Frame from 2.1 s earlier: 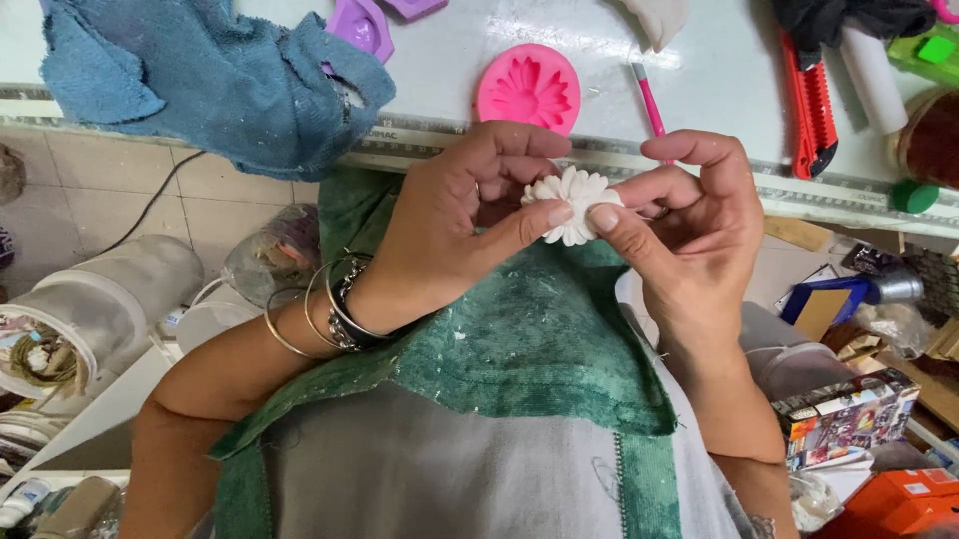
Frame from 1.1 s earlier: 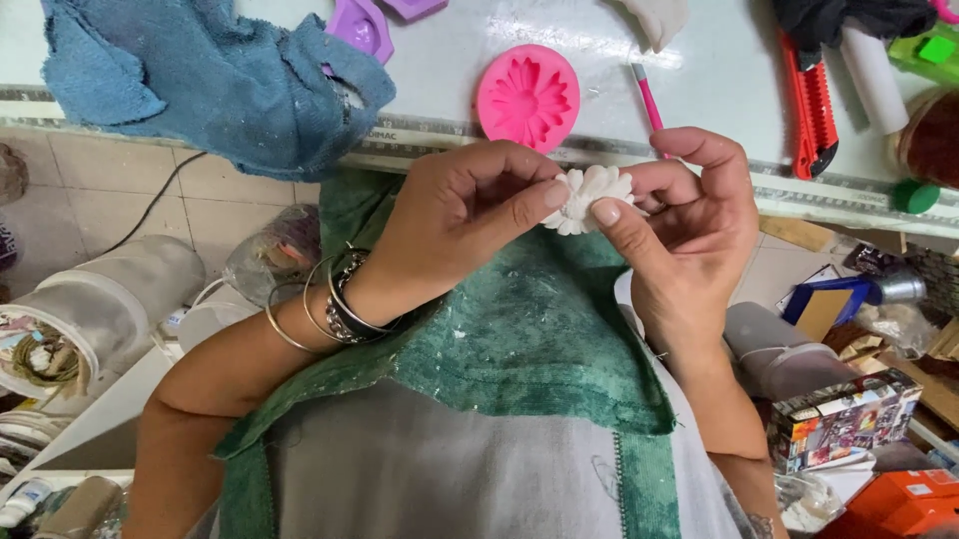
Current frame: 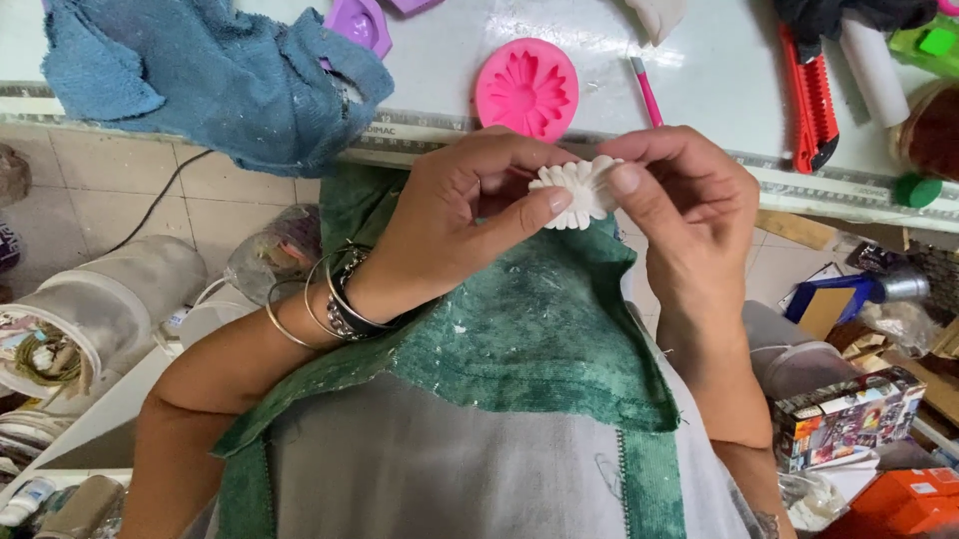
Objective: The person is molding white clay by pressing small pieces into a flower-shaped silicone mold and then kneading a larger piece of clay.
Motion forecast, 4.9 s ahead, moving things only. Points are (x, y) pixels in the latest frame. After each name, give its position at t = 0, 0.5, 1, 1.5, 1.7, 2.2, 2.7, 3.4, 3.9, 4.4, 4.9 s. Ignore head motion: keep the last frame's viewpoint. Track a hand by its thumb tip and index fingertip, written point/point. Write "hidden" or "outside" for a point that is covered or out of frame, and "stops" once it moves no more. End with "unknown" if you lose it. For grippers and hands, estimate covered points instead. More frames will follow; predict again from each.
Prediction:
small white clay piece: (577, 193) (574, 193) (547, 157) (482, 125) (469, 122) (471, 134) (638, 178) (609, 145) (589, 120) (600, 86) (600, 86)
large white clay lump: (655, 15) (655, 15) (655, 15) (655, 15) (655, 15) (655, 15) (655, 15) (655, 15) (655, 15) (629, 139) (633, 146)
pink silicone flower mold: (526, 91) (526, 91) (526, 91) (526, 91) (529, 94) (537, 17) stops
left hand: (563, 198)/(575, 172) (564, 195)/(575, 154) (513, 147)/(549, 112) (465, 135)/(474, 85) (435, 129)/(463, 86) (439, 128)/(469, 83) (553, 191)/(564, 152) (572, 181)/(610, 154) (569, 142)/(580, 97) (589, 128)/(625, 110) (567, 104)/(579, 111)
right hand: (614, 167)/(609, 152) (600, 176)/(606, 156) (650, 128)/(682, 107) (654, 111)/(710, 67) (512, 171)/(592, 48) (596, 73)/outside (628, 184)/(645, 165) (596, 204)/(582, 191) (647, 19)/outside (621, 136)/(613, 130) (647, 146)/(633, 133)

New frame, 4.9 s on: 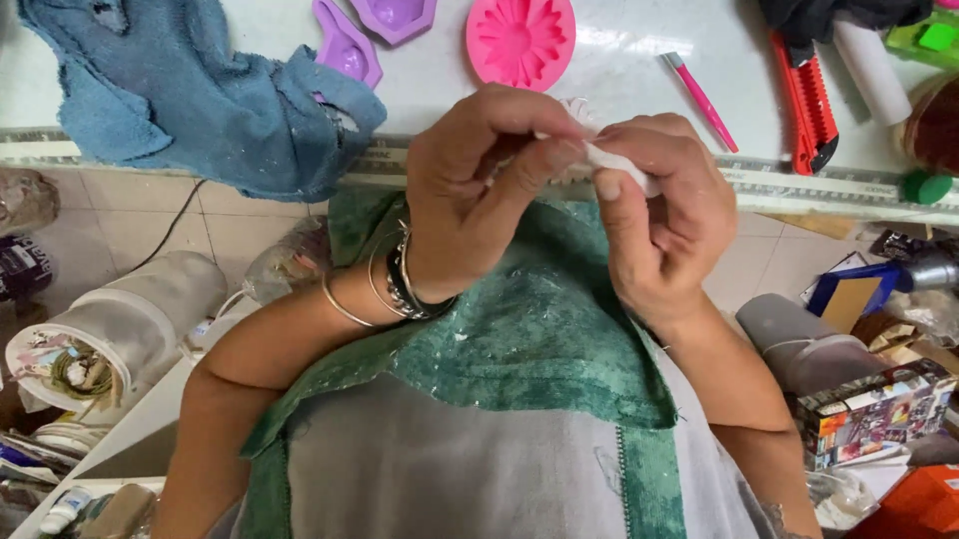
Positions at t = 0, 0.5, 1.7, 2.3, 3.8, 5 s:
small white clay piece: (577, 117) (571, 136) (570, 168) (575, 178) (554, 171) (549, 164)
large white clay lump: (617, 163) (686, 32) stops
left hand: (542, 133)/(554, 139) (561, 167)/(569, 135) (555, 163)/(562, 148) (546, 157)/(569, 147) (567, 195)/(551, 152) (530, 164)/(541, 141)
right hand: (627, 167)/(615, 152) (651, 81)/(667, 28) (580, 161)/(579, 153) (589, 206)/(592, 149) (592, 150)/(577, 150) (530, 192)/(577, 151)

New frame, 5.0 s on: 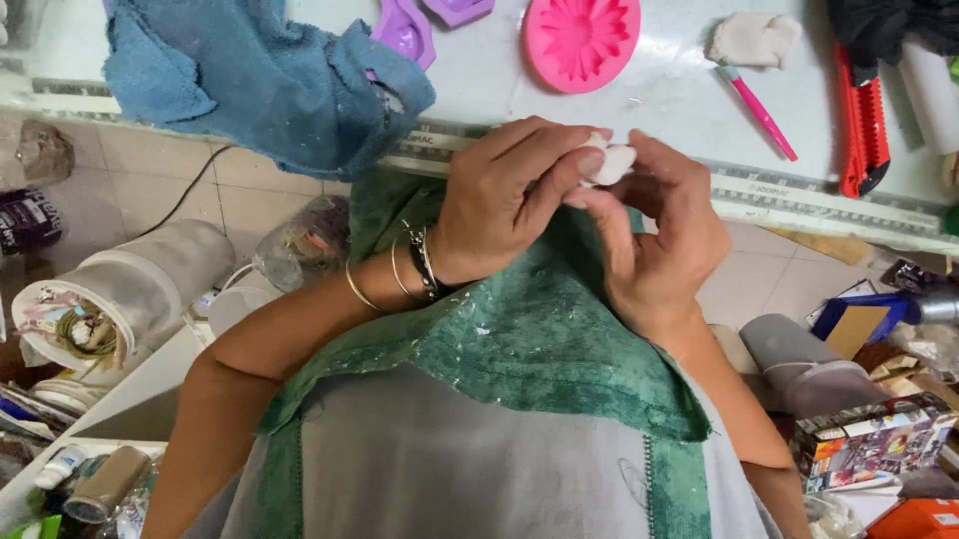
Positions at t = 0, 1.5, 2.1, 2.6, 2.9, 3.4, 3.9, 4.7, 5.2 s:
small white clay piece: (607, 160) (614, 165) (619, 161) (598, 168) (606, 173) (606, 174) (604, 193) (626, 186) hidden
left hand: (591, 157)/(602, 135) (594, 167)/(599, 151) (603, 183)/(600, 130) (580, 166)/(592, 143) (596, 179)/(613, 130) (592, 175)/(597, 136) (609, 188)/(607, 170) (602, 190)/(616, 157) (595, 307)/(730, 176)
right hand: (582, 187)/(636, 149) (609, 182)/(636, 153) (620, 171)/(635, 147) (581, 199)/(605, 174) (622, 182)/(641, 168) (632, 186)/(666, 143) (622, 189)/(634, 185) (650, 182)/(647, 172) (575, 249)/(614, 167)

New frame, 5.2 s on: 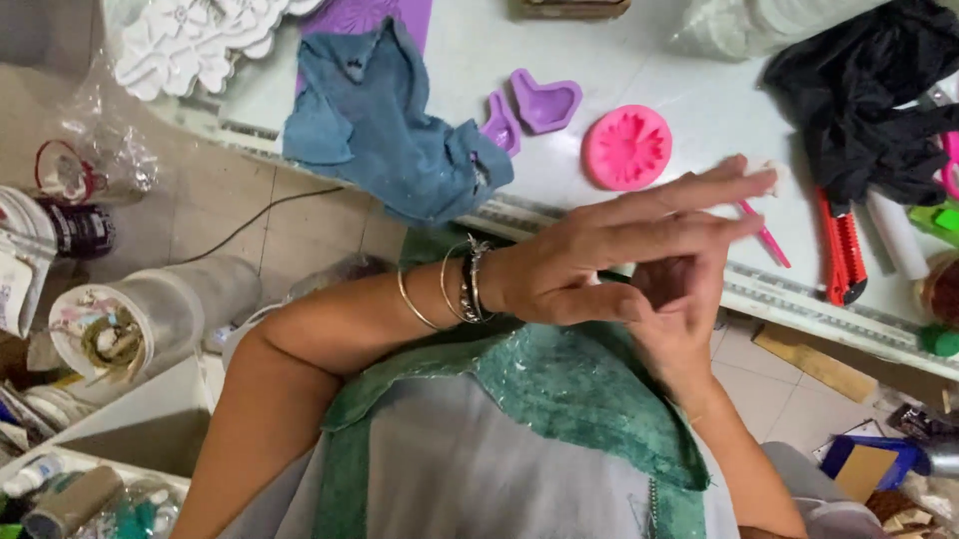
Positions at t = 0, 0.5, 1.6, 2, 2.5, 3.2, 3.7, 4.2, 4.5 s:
small white clay piece: hidden hidden (496, 196) (467, 205) hidden hidden hidden hidden hidden
left hand: (645, 318)/(744, 240) (684, 406)/(746, 263) (436, 63)/(553, 31) (403, 63)/(526, 27) (552, 156)/(638, 141) (602, 254)/(661, 176) (654, 351)/(713, 195) (625, 281)/(686, 225) (632, 338)/(694, 223)
right hand: (624, 289)/(657, 235) (752, 296)/(690, 182) (570, 72)/outside unknown

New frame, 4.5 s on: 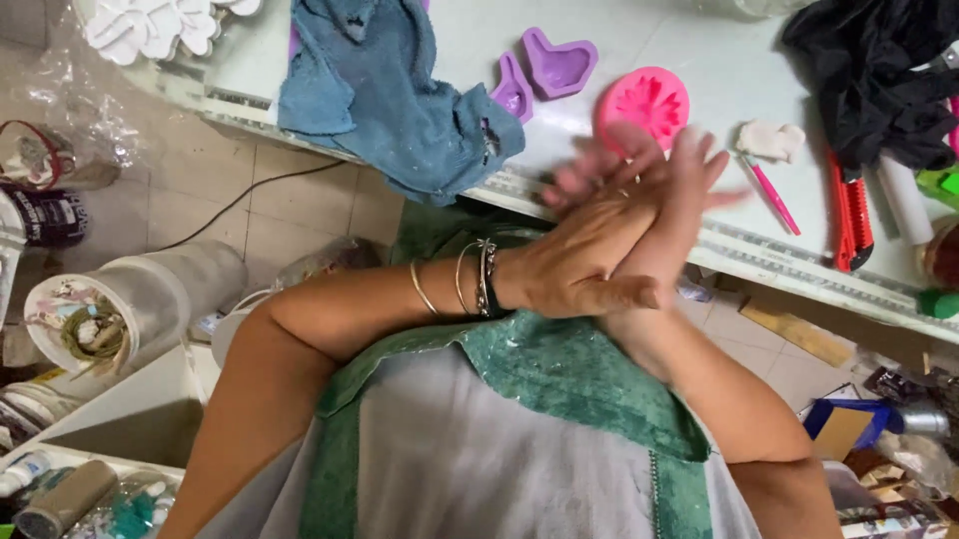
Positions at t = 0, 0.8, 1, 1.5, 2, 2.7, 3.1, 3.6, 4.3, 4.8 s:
small white clay piece: hidden hidden (594, 214) (599, 193) hidden hidden hidden (629, 277) hidden hidden
left hand: (662, 303)/(719, 186) (646, 130)/(696, 51) (581, 106)/(684, 56) (535, 59)/(683, 43) (662, 202)/(692, 134) (686, 325)/(722, 193) (659, 247)/(735, 185) (648, 285)/(698, 231) (681, 326)/(685, 249) (644, 354)/(752, 200)
right hand: (743, 193)/(628, 115) (746, 166)/(644, 72) (817, 150)/(695, 38) (576, 218)/(602, 195) (697, 165)/(721, 83) (798, 221)/(669, 236) (763, 219)/(648, 90) (813, 184)/(625, 99) (694, 276)/(616, 163) (688, 299)/(618, 175)

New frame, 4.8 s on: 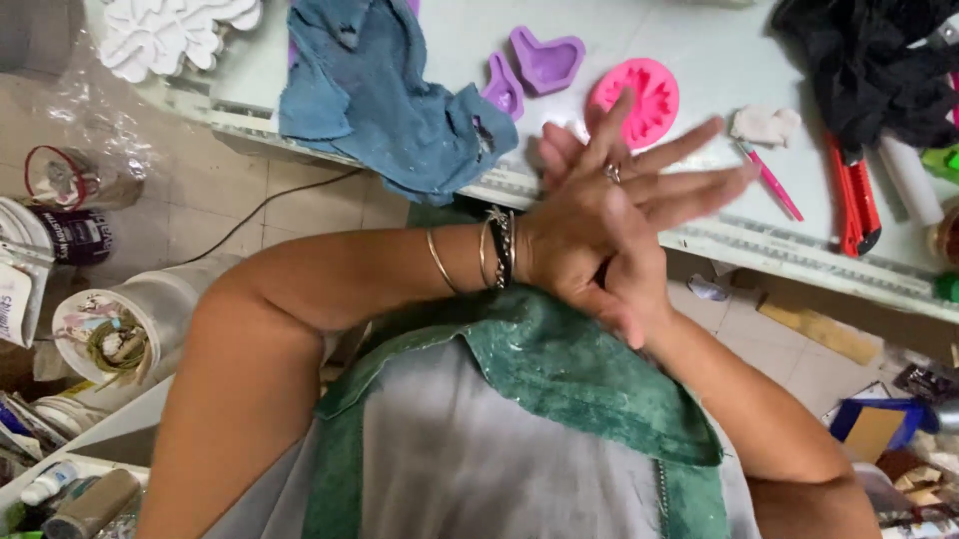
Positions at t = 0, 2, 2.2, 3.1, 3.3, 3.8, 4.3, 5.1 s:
small white clay piece: hidden hidden (589, 265) hidden hidden hidden (663, 165) (642, 236)
left hand: (632, 348)/(733, 188) (618, 151)/(604, 98) (598, 148)/(569, 129) (489, 165)/(628, 84) (493, 136)/(617, 34) (518, 161)/(548, 57) (532, 152)/(559, 82) (596, 214)/(625, 109)
right hand: (665, 288)/(585, 169) (728, 225)/(686, 74) (715, 214)/(690, 69) (531, 247)/(600, 150) (542, 249)/(598, 178) (564, 208)/(709, 108) (707, 177)/(791, 90) (641, 251)/(649, 237)

